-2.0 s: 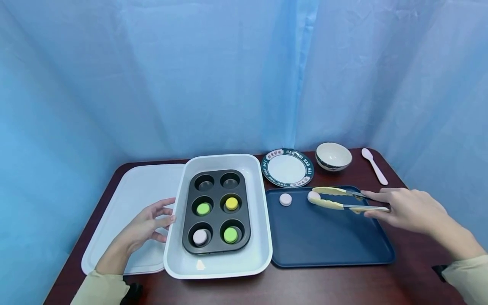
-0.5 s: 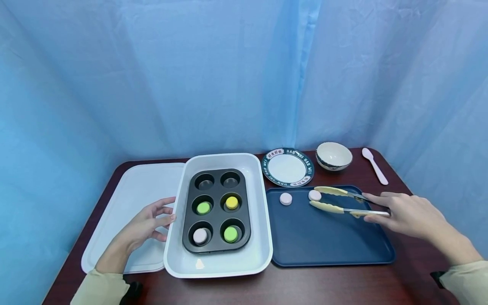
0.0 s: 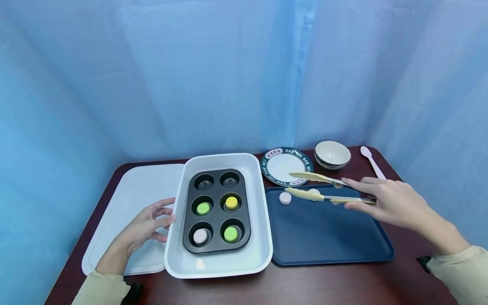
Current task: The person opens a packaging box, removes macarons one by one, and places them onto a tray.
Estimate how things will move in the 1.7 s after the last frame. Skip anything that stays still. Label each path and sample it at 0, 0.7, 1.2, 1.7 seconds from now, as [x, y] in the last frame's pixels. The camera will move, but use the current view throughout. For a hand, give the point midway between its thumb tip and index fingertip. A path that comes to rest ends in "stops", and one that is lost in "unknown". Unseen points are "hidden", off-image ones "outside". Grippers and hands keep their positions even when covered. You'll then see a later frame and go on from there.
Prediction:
metal tongs with yellow tips: [334, 191] [273, 193] [259, 194] [256, 193]
right hand: [346, 194] [286, 193] [271, 193] [267, 194]

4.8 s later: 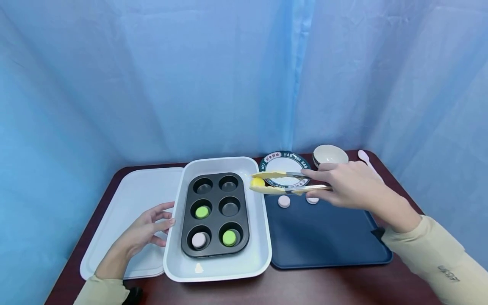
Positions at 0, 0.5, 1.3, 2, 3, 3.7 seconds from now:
metal tongs with yellow tips: hidden [322, 185] [371, 199] [376, 206] [353, 196] [278, 195]
yellow macaron: hidden [282, 181] [332, 189] [338, 197] [338, 197] hidden

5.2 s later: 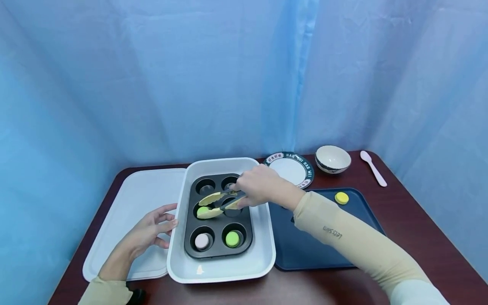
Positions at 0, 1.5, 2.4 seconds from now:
metal tongs with yellow tips: [226, 202] [223, 205] [243, 189]
green macaron: [203, 212] [201, 210] [210, 193]
right hand: [238, 198] [239, 205] [254, 190]

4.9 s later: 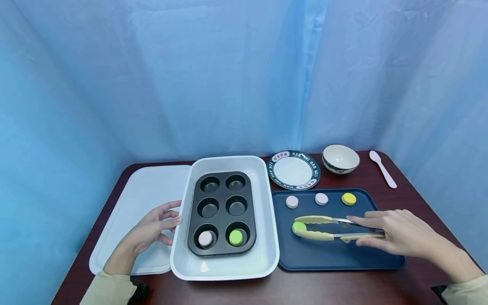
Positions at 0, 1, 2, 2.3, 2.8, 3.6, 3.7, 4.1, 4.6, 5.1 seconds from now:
metal tongs with yellow tips: [340, 229] [343, 222] [278, 219] [272, 221] [265, 221] [259, 225] stops
right hand: [354, 231] [356, 224] [293, 215] [285, 218] [280, 219] [274, 222] stops

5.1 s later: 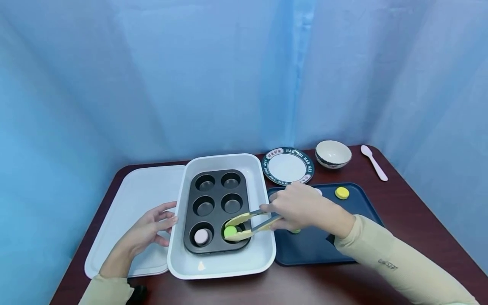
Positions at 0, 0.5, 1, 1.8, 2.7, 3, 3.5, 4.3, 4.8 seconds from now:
metal tongs with yellow tips: [255, 222] [258, 218] [304, 203] [358, 216] [368, 218] [362, 214] [321, 203] [245, 213] [227, 219]
green macaron: [230, 231] [228, 228] [259, 207] [316, 214] [324, 220] [324, 220] [324, 220] [324, 220] hidden
right hand: [269, 220] [273, 216] [321, 204] [374, 218] [384, 219] [375, 215] [338, 205] [261, 210] [242, 213]

